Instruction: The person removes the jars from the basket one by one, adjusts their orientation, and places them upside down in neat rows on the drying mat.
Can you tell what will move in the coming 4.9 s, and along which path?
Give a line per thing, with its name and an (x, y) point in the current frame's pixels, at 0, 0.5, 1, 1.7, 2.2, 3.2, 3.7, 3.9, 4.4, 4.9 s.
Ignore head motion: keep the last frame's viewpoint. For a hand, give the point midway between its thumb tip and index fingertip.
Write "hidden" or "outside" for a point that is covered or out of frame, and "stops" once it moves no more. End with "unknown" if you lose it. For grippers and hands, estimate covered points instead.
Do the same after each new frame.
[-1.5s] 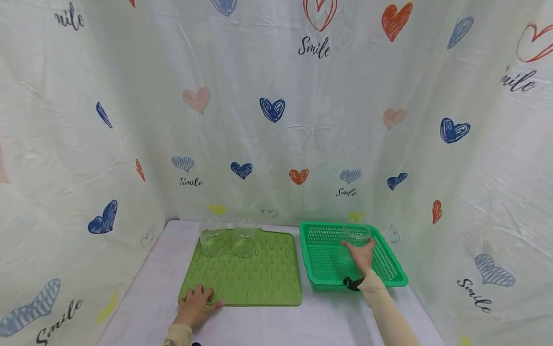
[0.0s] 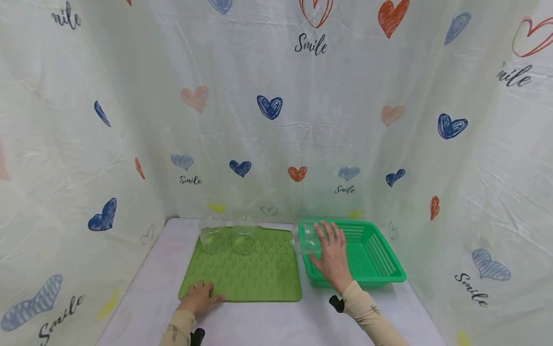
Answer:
clear plastic jar: (311, 238) (304, 239) (298, 241) (293, 245) (297, 250) (292, 256) (292, 249) (292, 242) (284, 231) (280, 237)
left hand: (215, 301) (242, 244) (280, 233) (281, 237) (278, 240) (274, 248) (243, 259) (221, 280) (210, 303) (212, 302)
right hand: (310, 242) (304, 243) (298, 247) (293, 253) (321, 224) (306, 243) (307, 238) (307, 235) (288, 222) (279, 226)

